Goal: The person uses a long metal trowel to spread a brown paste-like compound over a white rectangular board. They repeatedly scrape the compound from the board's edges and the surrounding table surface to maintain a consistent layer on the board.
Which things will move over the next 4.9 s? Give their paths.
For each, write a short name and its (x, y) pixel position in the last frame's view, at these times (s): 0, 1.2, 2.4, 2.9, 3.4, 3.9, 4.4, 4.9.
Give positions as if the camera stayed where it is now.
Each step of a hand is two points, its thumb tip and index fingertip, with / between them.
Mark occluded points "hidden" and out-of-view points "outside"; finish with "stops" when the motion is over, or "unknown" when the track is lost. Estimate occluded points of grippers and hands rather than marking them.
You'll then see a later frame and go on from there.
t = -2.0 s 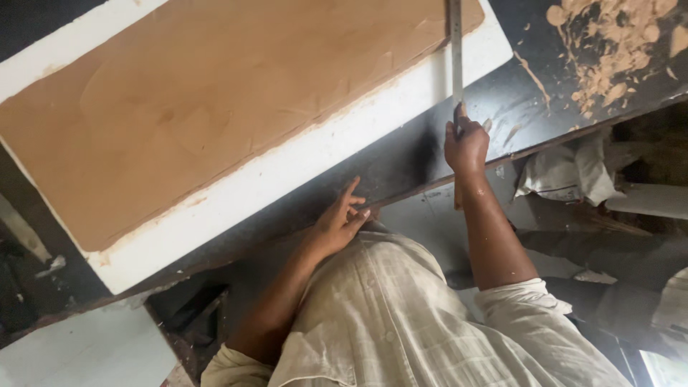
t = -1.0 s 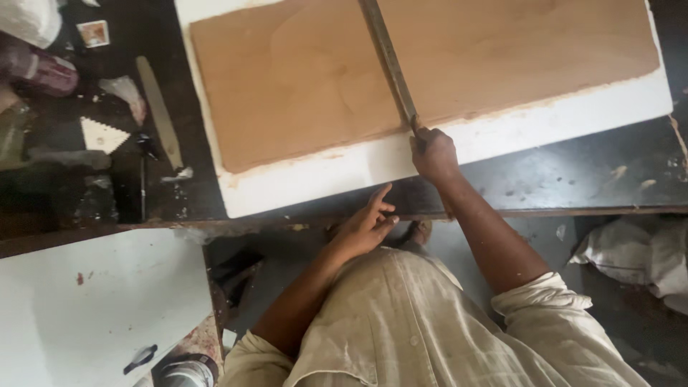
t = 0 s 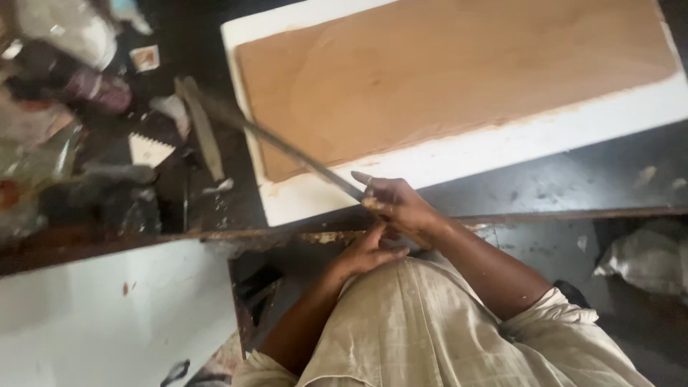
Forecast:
long metal trowel with wooden handle: (310, 163) (589, 166) (513, 149) (501, 167) (461, 158) (356, 155) (378, 147) (631, 287)
left hand: (401, 247)/(399, 227) (502, 243)/(497, 244) (308, 222)/(307, 215) (369, 241)/(376, 228) (364, 257)/(378, 239) (356, 256)/(365, 240) (399, 249)/(403, 247) (450, 288)/(439, 278)
right hand: (366, 203)/(358, 185) (633, 197)/(638, 178) (488, 191)/(508, 179) (480, 212)/(492, 209) (456, 210)/(460, 202) (376, 207)/(377, 192) (389, 213)/(384, 208) outside

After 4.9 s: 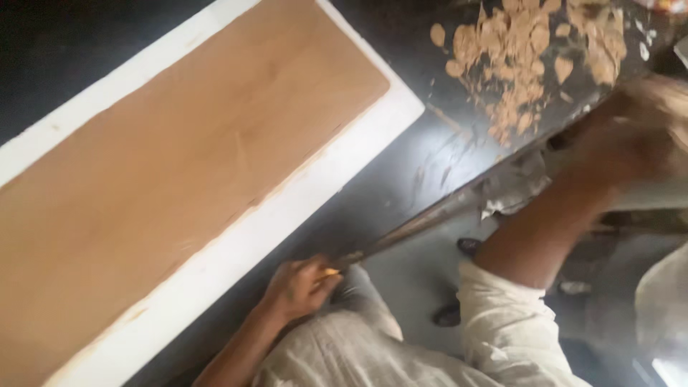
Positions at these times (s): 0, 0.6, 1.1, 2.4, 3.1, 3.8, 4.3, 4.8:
long metal trowel with wooden handle: (462, 199) (437, 116) (391, 109) (244, 142) (167, 171) (152, 270) (407, 136) (315, 154)
left hand: (335, 276)/(326, 271) (392, 229)/(380, 235) (317, 243)/(312, 245) (276, 254)/(278, 259) (255, 270)/(260, 276) (260, 284)/(258, 275) (313, 247)/(314, 247) (297, 262)/(300, 276)
right hand: (656, 25)/(657, 19) (403, 172)/(425, 150) (393, 162)/(399, 157) (278, 180)/(282, 175) (216, 198)/(212, 190) (212, 261)/(202, 251) (430, 117)/(432, 120) (469, 81)/(473, 75)

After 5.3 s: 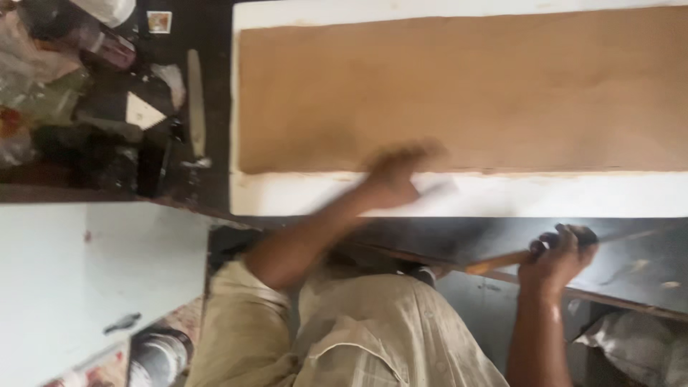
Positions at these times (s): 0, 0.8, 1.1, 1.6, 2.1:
long metal trowel with wooden handle: (570, 246) (479, 235) (519, 187) (488, 88) (421, 100)
white rectangular board coated with brown paste: (484, 102) (391, 80) (387, 75) (344, 71) (285, 101)
left hand: (433, 181)/(422, 144) (250, 53)/(245, 59) (225, 113)/(226, 116) (238, 210)/(234, 223) (263, 243)/(249, 237)
right hand: (554, 232)/(572, 230) (446, 237)/(458, 229) (467, 209)/(478, 200) (476, 106)/(481, 91) (443, 142)/(445, 125)

